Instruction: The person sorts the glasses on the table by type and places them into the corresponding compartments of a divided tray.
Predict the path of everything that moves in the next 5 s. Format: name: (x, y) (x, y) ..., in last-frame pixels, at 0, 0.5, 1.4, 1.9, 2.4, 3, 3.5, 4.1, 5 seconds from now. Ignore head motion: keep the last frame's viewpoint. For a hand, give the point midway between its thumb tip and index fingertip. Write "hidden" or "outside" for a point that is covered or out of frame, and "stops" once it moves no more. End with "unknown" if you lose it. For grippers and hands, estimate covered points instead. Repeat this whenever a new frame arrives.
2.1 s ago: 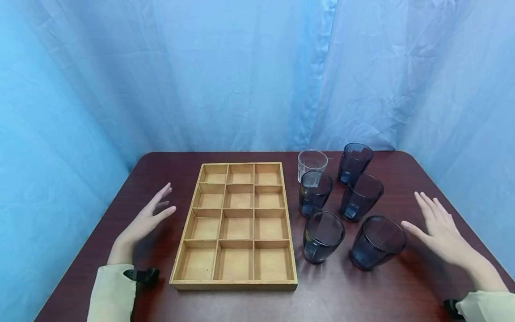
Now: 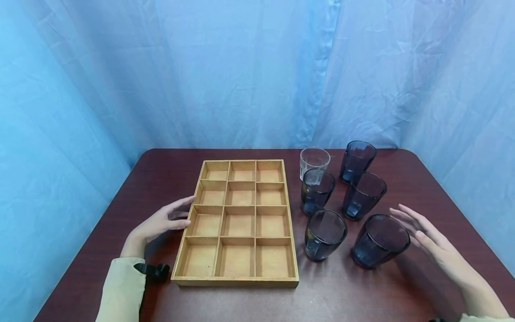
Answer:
smoky gray glass tumbler: (324, 235) (324, 235) (324, 235) (324, 235) (324, 235) (324, 235) (325, 234) (319, 235) (290, 204)
right hand: (409, 217) (413, 218) (398, 220) (362, 223) (344, 225) (333, 225) (330, 226) (324, 223) (297, 193)

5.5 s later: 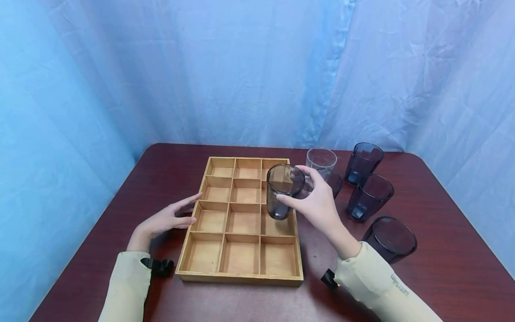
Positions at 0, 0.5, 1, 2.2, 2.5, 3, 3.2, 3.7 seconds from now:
smoky gray glass tumbler: (283, 191) (272, 180) (260, 176) (251, 180) (249, 181) stops
right hand: (290, 180) (278, 171) (268, 167) (258, 169) (255, 172) (252, 175) (252, 175) (260, 172)

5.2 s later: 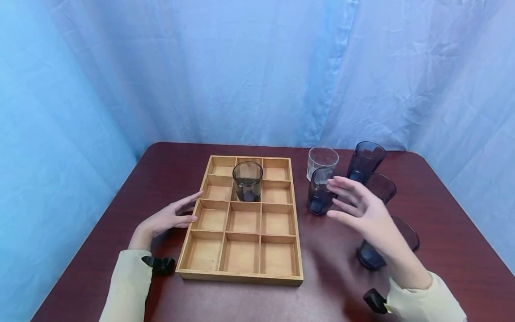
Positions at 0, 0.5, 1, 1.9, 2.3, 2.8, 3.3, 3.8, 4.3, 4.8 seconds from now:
dark blue glass tumbler: (388, 244) (388, 244) (388, 244) (388, 244) (388, 244) (388, 243) (388, 244) (381, 245) (368, 232) (350, 216)
right hand: (333, 194) (381, 192) (402, 213) (406, 233) (401, 236) (402, 237) (400, 236) (392, 236) (377, 223) (360, 207)

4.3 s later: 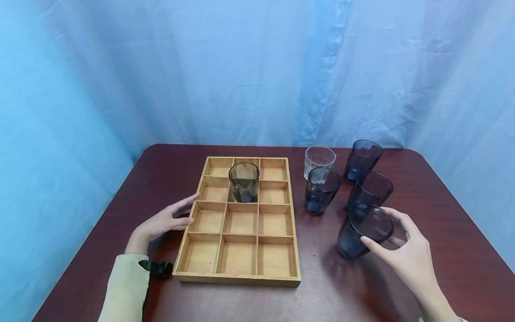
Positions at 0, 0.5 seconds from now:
dark blue glass tumbler: (365, 231) (347, 215)
right hand: (374, 221) (356, 206)

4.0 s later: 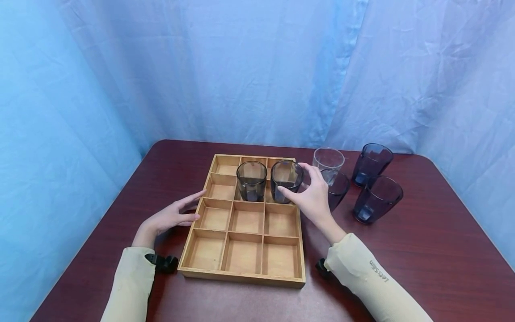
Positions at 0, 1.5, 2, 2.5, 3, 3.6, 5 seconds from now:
right hand: (292, 175) (292, 176) (295, 175) (311, 174) (325, 172) (337, 174) (339, 180)

